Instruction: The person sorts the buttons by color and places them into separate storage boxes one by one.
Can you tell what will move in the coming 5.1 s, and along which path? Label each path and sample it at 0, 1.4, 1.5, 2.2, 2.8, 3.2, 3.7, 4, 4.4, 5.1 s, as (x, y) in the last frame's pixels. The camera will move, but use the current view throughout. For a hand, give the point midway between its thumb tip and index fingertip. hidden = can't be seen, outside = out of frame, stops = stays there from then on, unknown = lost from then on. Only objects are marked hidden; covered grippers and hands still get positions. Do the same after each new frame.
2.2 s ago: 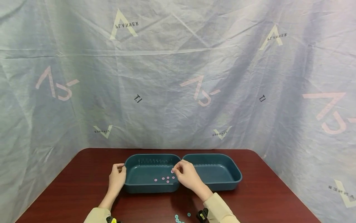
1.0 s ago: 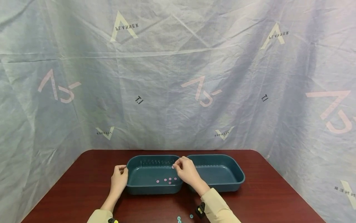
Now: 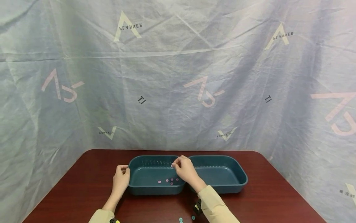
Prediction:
pink button: (172, 165) (171, 174) stops
right hand: (173, 166) (172, 166) (172, 166) (171, 167) (172, 170) (175, 173) (179, 179) (180, 182) (181, 188) (185, 199)

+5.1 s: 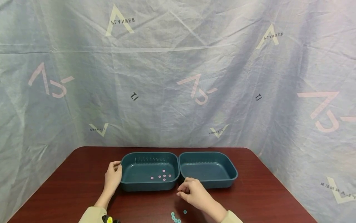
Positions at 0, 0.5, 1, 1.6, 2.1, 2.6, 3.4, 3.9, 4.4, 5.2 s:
light blue button: (185, 212) (185, 212) (185, 212) (185, 212) (185, 212) (185, 212) (185, 213) (183, 210) (184, 201) (190, 181)
right hand: (178, 194) (180, 199) (183, 204) (184, 210) (184, 214) (184, 213) (185, 212) (183, 209) (184, 200) (190, 181)

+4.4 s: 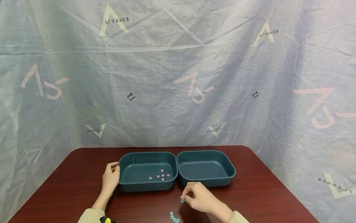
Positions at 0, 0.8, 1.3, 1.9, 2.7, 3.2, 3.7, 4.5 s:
light blue button: (182, 201) (188, 181) (189, 174) (192, 169) (196, 166) (197, 165) (199, 164) (200, 162)
right hand: (182, 200) (188, 180) (190, 175) (193, 170) (197, 166) (199, 165) (201, 165) (201, 163)

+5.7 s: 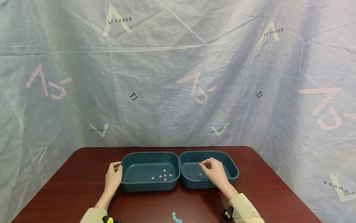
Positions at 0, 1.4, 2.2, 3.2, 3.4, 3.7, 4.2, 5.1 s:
light blue button: (174, 214) (174, 214) (174, 214) (174, 214) (173, 214) (174, 215) (175, 215) (176, 205)
right hand: (200, 166) (178, 190) (173, 202) (173, 214) (173, 215) (174, 216) (174, 214) (176, 204)

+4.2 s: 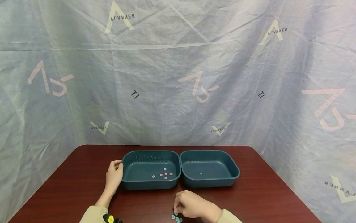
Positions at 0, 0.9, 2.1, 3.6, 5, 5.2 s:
light blue button: (176, 214) (177, 204) (185, 183) (199, 172) (209, 167) (210, 166)
right hand: (175, 213) (177, 203) (184, 182) (199, 171) (209, 166) (210, 166)

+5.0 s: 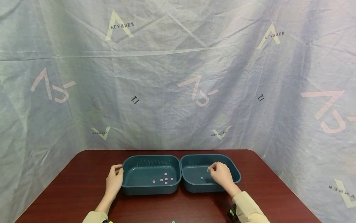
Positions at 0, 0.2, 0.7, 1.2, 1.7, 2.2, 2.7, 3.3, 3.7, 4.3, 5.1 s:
right hand: (209, 170) (210, 170) (212, 170) (212, 169) (212, 170) (201, 177) (184, 216) outside stops

